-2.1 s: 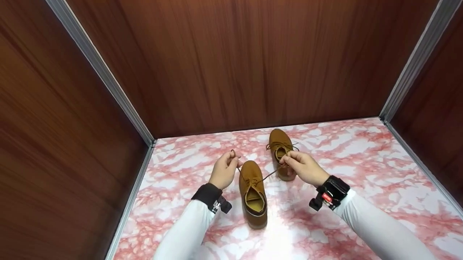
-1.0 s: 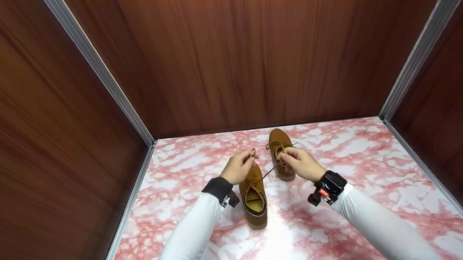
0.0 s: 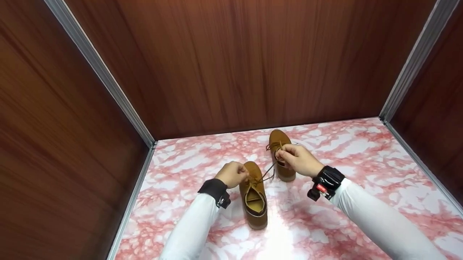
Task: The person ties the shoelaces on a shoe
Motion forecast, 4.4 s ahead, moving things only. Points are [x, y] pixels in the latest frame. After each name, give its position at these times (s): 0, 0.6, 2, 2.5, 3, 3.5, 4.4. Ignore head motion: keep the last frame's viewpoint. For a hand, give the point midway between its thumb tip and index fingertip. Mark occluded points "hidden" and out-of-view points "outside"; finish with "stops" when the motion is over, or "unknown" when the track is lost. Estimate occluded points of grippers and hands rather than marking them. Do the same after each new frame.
left hand: [252, 174] [258, 174] [254, 172] [255, 171] [255, 169] [252, 164] [251, 168]
right hand: [281, 153] [266, 144] [268, 173] [265, 182] [269, 184] [278, 182] [290, 180]

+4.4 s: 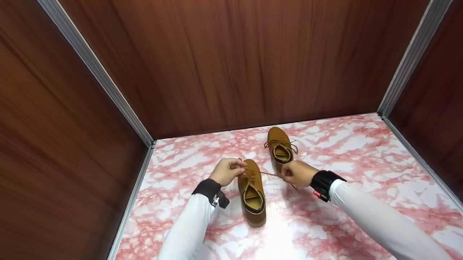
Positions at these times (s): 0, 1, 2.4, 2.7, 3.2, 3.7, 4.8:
right hand: [288, 177] [280, 169] [255, 171] [253, 172] [255, 172] [261, 178] [267, 178]

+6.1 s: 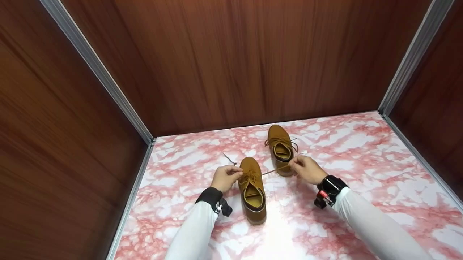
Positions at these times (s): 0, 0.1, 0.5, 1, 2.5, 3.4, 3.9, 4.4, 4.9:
left hand: [246, 170] [246, 169] [245, 165] [240, 160] [233, 160] [228, 173] [229, 179] [232, 181] [234, 181]
right hand: [293, 163] [293, 160] [290, 147] [287, 146] [290, 147] [307, 150] [308, 152] [304, 153] [297, 153]

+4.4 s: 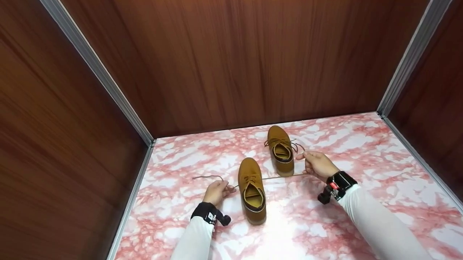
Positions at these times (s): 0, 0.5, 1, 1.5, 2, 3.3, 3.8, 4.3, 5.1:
left hand: [232, 181] [234, 182] [235, 180] [235, 169] [237, 159] [249, 166] [244, 174] [243, 178] [241, 171]
right hand: [303, 153] [297, 154] [296, 154] [293, 153] [293, 152] [290, 151] [275, 141] [243, 138] [256, 178]

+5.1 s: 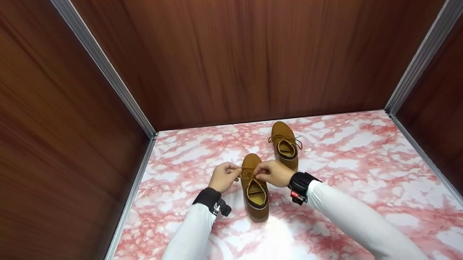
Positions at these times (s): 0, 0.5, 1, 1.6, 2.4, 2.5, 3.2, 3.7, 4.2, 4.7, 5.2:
left hand: [244, 167] [245, 166] [245, 166] [244, 165] [248, 168] [248, 168] [244, 169] [246, 173] [253, 175] [254, 174] [257, 184]
right hand: [259, 175] [252, 179] [254, 178] [261, 171] [265, 166] [265, 165] [270, 163] stops

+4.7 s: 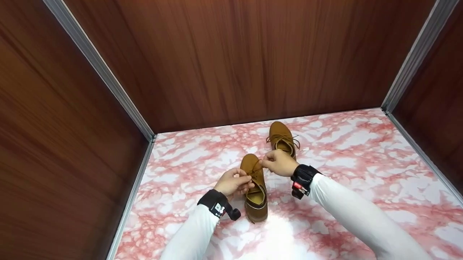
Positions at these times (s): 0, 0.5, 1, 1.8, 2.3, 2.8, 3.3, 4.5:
left hand: [252, 174] [255, 184] [255, 175] [256, 170] [255, 170] [253, 168] [252, 167] [254, 173]
right hand: [267, 163] [266, 162] [265, 162] [265, 162] [266, 159] [263, 180] [260, 187] [261, 170]

